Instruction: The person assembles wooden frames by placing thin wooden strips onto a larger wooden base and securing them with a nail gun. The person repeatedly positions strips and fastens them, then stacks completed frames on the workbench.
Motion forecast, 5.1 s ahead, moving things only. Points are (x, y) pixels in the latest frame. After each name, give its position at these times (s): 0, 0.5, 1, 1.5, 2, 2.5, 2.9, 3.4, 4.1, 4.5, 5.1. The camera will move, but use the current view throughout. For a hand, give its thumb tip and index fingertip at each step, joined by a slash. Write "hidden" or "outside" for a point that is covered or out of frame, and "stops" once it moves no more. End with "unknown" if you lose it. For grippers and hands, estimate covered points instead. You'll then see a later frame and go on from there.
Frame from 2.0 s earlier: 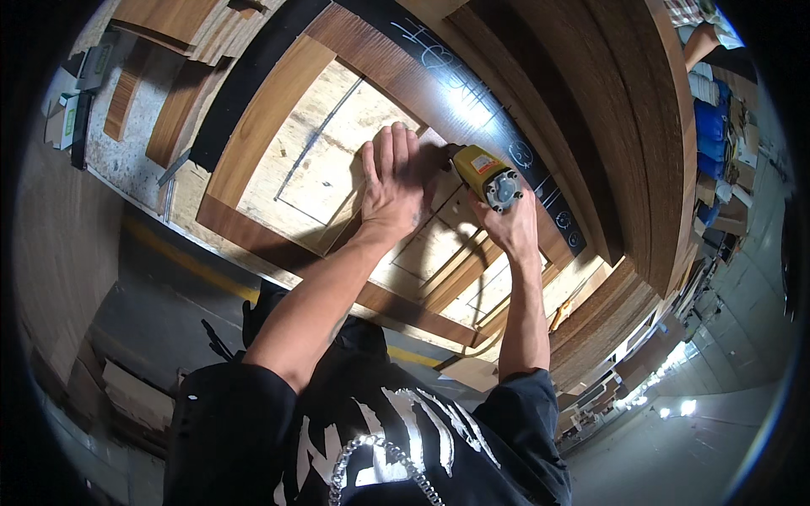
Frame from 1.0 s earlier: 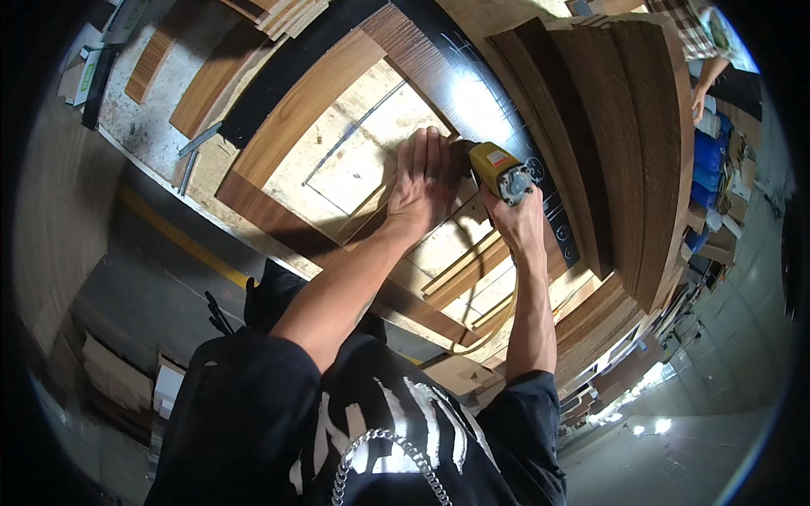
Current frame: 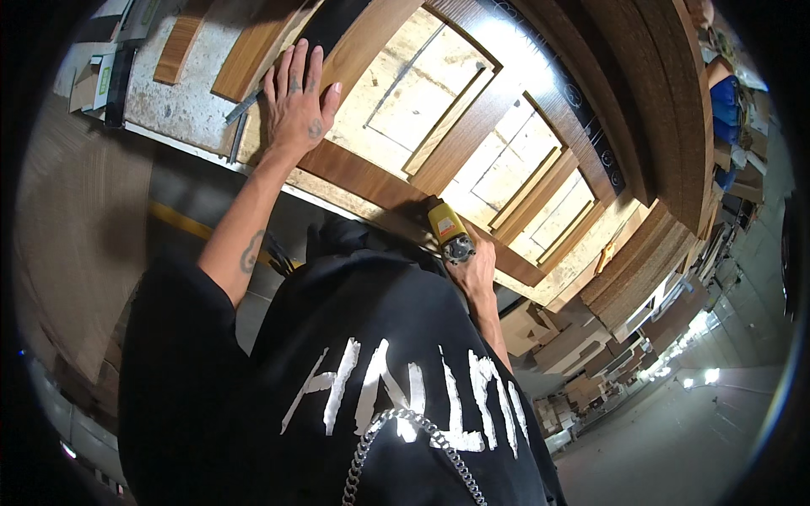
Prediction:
yellow pneumatic nail gun: (449, 230) (454, 227) (447, 218) (418, 191) (377, 167) (375, 165) (356, 153) (489, 115) (475, 15) (468, 5) (466, 40)
left hand: (336, 85)/(321, 46) (338, 82)/(321, 46) (307, 84)/(303, 62) (269, 111)/(252, 89) (269, 113)/(256, 90) (273, 113)/(259, 92) (266, 113)/(257, 91) (267, 117)/(257, 94) unknown
right hand: (443, 253)/(457, 223) (448, 248)/(461, 218) (438, 239)/(450, 210) (416, 222)/(422, 193) (361, 204)/(375, 164) (357, 203)/(371, 163) (347, 192)/(364, 148) (459, 132)/(476, 117) (451, 28)/(469, 25) (443, 17)/(462, 15) (450, 60)/(464, 56)

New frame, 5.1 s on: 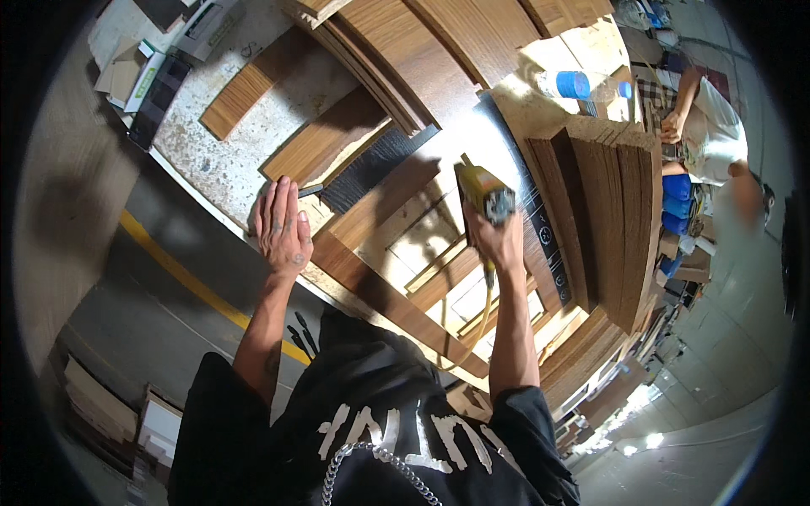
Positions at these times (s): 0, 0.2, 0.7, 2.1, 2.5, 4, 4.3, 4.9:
yellow pneumatic nail gun: (483, 194) (474, 289) (504, 372) (521, 366) stops
ladder-shaped wooden frame: (443, 272) (443, 272) (443, 272) (493, 331) (489, 372) (582, 407) (595, 363) (594, 357)
left hand: (301, 212)/(294, 183) (299, 207)/(291, 178) (279, 191)/(271, 168) (391, 321)/(394, 294) (364, 326)/(359, 374) (633, 383)/(631, 374) (596, 371)/(615, 350) (592, 367)/(607, 347)
right hand: (467, 209)/(475, 202) (457, 296)/(470, 278) (494, 371)/(493, 371) (509, 391)/(513, 387) (487, 440)/(485, 436) (525, 452)/(523, 445) (527, 419)/(528, 417) (496, 407)/(495, 403)

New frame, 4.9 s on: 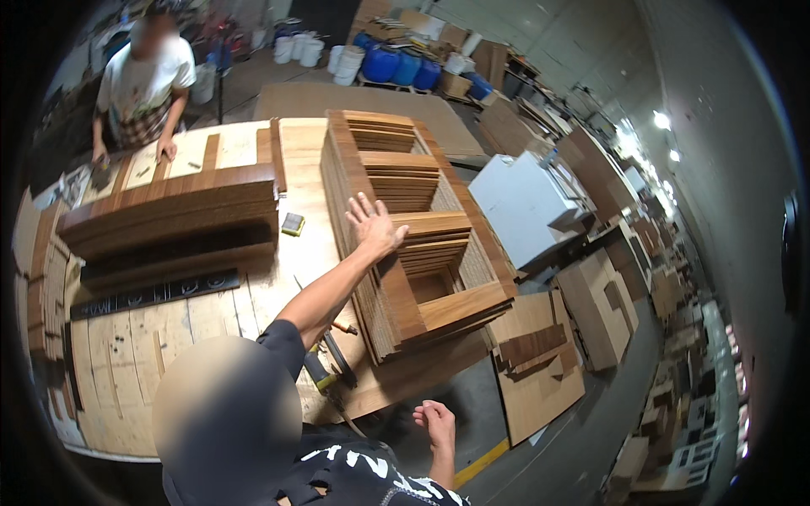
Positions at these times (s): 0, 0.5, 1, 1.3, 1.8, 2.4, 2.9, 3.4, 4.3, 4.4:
ladder-shaped wooden frame: (418, 218) (412, 222) (412, 193) stops
long dark wooden plank: (167, 191) (167, 191) (167, 191) (167, 191) (167, 191) (160, 190) (140, 347) (156, 316) (162, 312) (154, 315)
left hand: (405, 227)/(375, 199) (395, 244)/(374, 205) (367, 262)/(349, 230) (249, 403)/(239, 380) (123, 442)/(117, 433) (109, 473)/(109, 469) (109, 450)/(106, 446) (116, 461)/(112, 457) (119, 462)/(117, 457) (129, 490)/(129, 485)
right hand: (423, 405)/(422, 402) (414, 421)/(412, 418) (396, 460)/(394, 461) (349, 500)/(349, 503) (221, 369)/(236, 360) (165, 191)/(159, 176) (146, 343)/(127, 327) (151, 327)/(143, 310) (163, 311)/(169, 276) (202, 305)/(222, 267)

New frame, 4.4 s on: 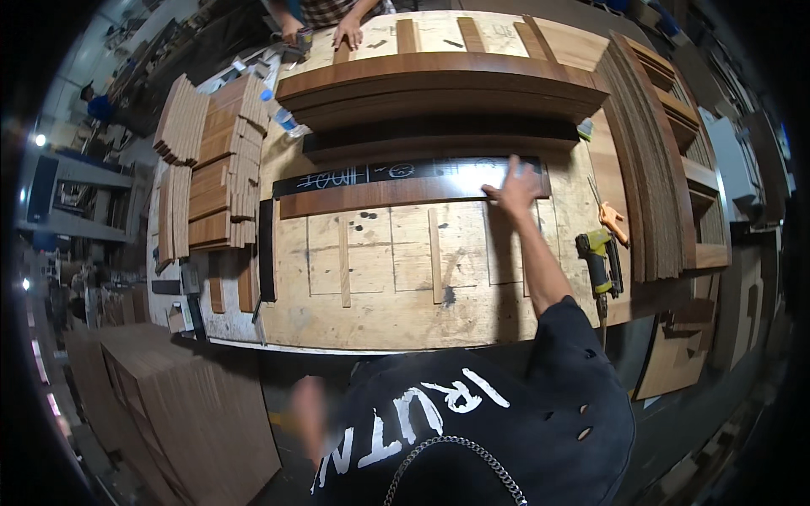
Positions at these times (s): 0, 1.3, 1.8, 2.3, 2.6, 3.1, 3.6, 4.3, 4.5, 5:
short wooden strip: hidden (170, 192) (194, 191) (165, 201) (198, 192) (200, 242) (299, 268) (295, 252) (298, 251) (283, 264)
short wooden strip: hidden hidden hidden hidden hidden (187, 247) (221, 324) (240, 310) (241, 310) (286, 301)
short wooden strip: hidden hidden hidden hidden hidden (194, 244) (218, 326) (241, 311) (242, 310) (263, 302)
short wooden strip: hidden hidden hidden hidden hidden (186, 249) (221, 328) (240, 313) (240, 312) (260, 304)
left hand: (316, 387)/(315, 380) (192, 197)/(167, 194) (191, 194)/(191, 188) (163, 186)/(157, 186) (212, 188)/(186, 163) (196, 239)/(193, 207) (229, 317)/(219, 299) (249, 303)/(237, 280) (250, 300)/(239, 275) (265, 289)/(259, 269)
right hand: (483, 188)/(514, 154) (442, 282)/(467, 266) (446, 317)/(473, 306) (447, 315)/(469, 300) (414, 305)/(431, 292) (270, 292)/(287, 257) (294, 294)/(309, 265) (303, 287)/(293, 260) (310, 288)/(295, 263) (288, 312)/(302, 292)

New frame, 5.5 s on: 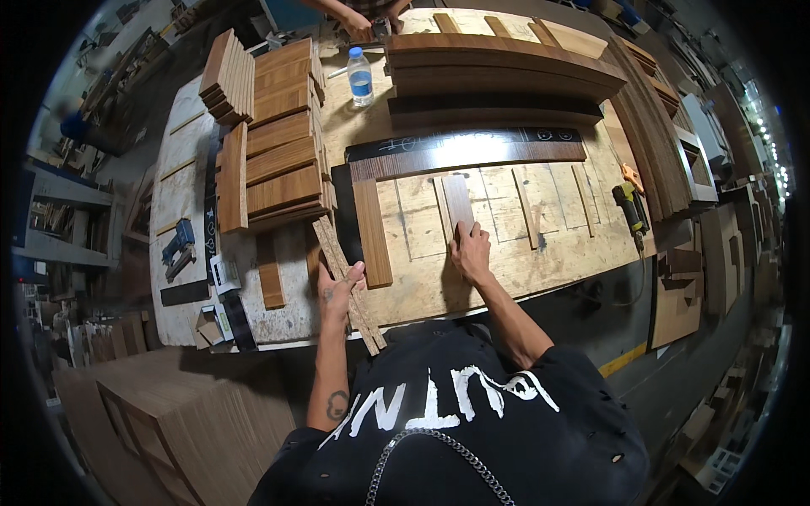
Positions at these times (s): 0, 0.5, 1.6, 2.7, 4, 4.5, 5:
yellow pneumatic nail gun: (630, 209) (630, 209) (630, 209) (630, 209) (642, 163) (608, 156) (606, 157)
short wooden strip: (353, 283) (433, 252) (543, 193) stops
short wooden strip: (344, 287) (416, 266) (567, 226) (584, 198) stops
left hand: (361, 262)/(340, 249) (422, 239)/(411, 233) (553, 226)/(532, 220) (581, 192)/(558, 177) (588, 194)/(564, 180) (590, 195)/(566, 179) unknown
right hand: (451, 242)/(460, 222) (435, 285)/(434, 256) (563, 257)/(561, 221) (587, 188)/(583, 181) (640, 174)/(641, 177) (605, 163)/(608, 169) (599, 164)/(602, 170)

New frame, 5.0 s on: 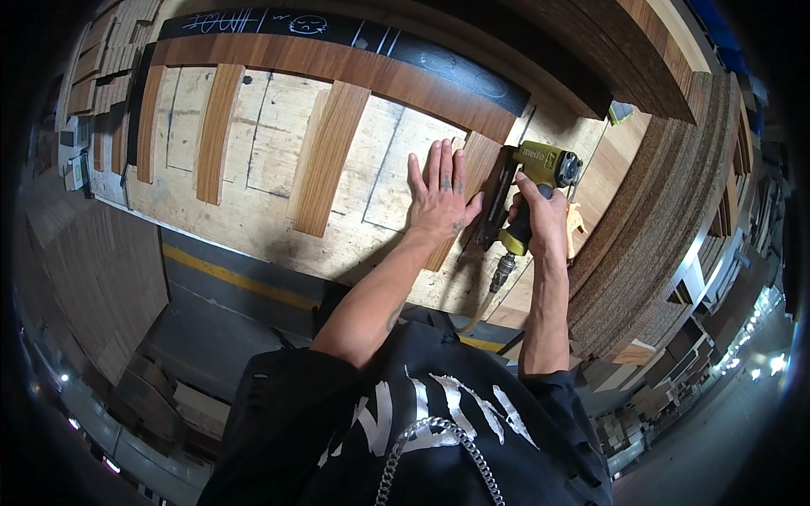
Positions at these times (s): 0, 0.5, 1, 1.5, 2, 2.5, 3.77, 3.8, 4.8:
yellow pneumatic nail gun: (537, 177) (553, 178) (538, 159) (534, 164) (524, 154) (536, 194) (386, 84) (385, 85) (361, 161)
short wooden strip: (463, 197) (464, 198) (468, 192) (465, 191) (466, 196) (416, 194) stops
right hand: (518, 175)/(520, 186) (538, 186)/(540, 190) (537, 180)/(540, 171) (523, 180)/(531, 177) (517, 173)/(524, 167) (516, 211)/(525, 206) (388, 107)/(406, 93) (388, 109)/(406, 92) (359, 181)/(380, 164)

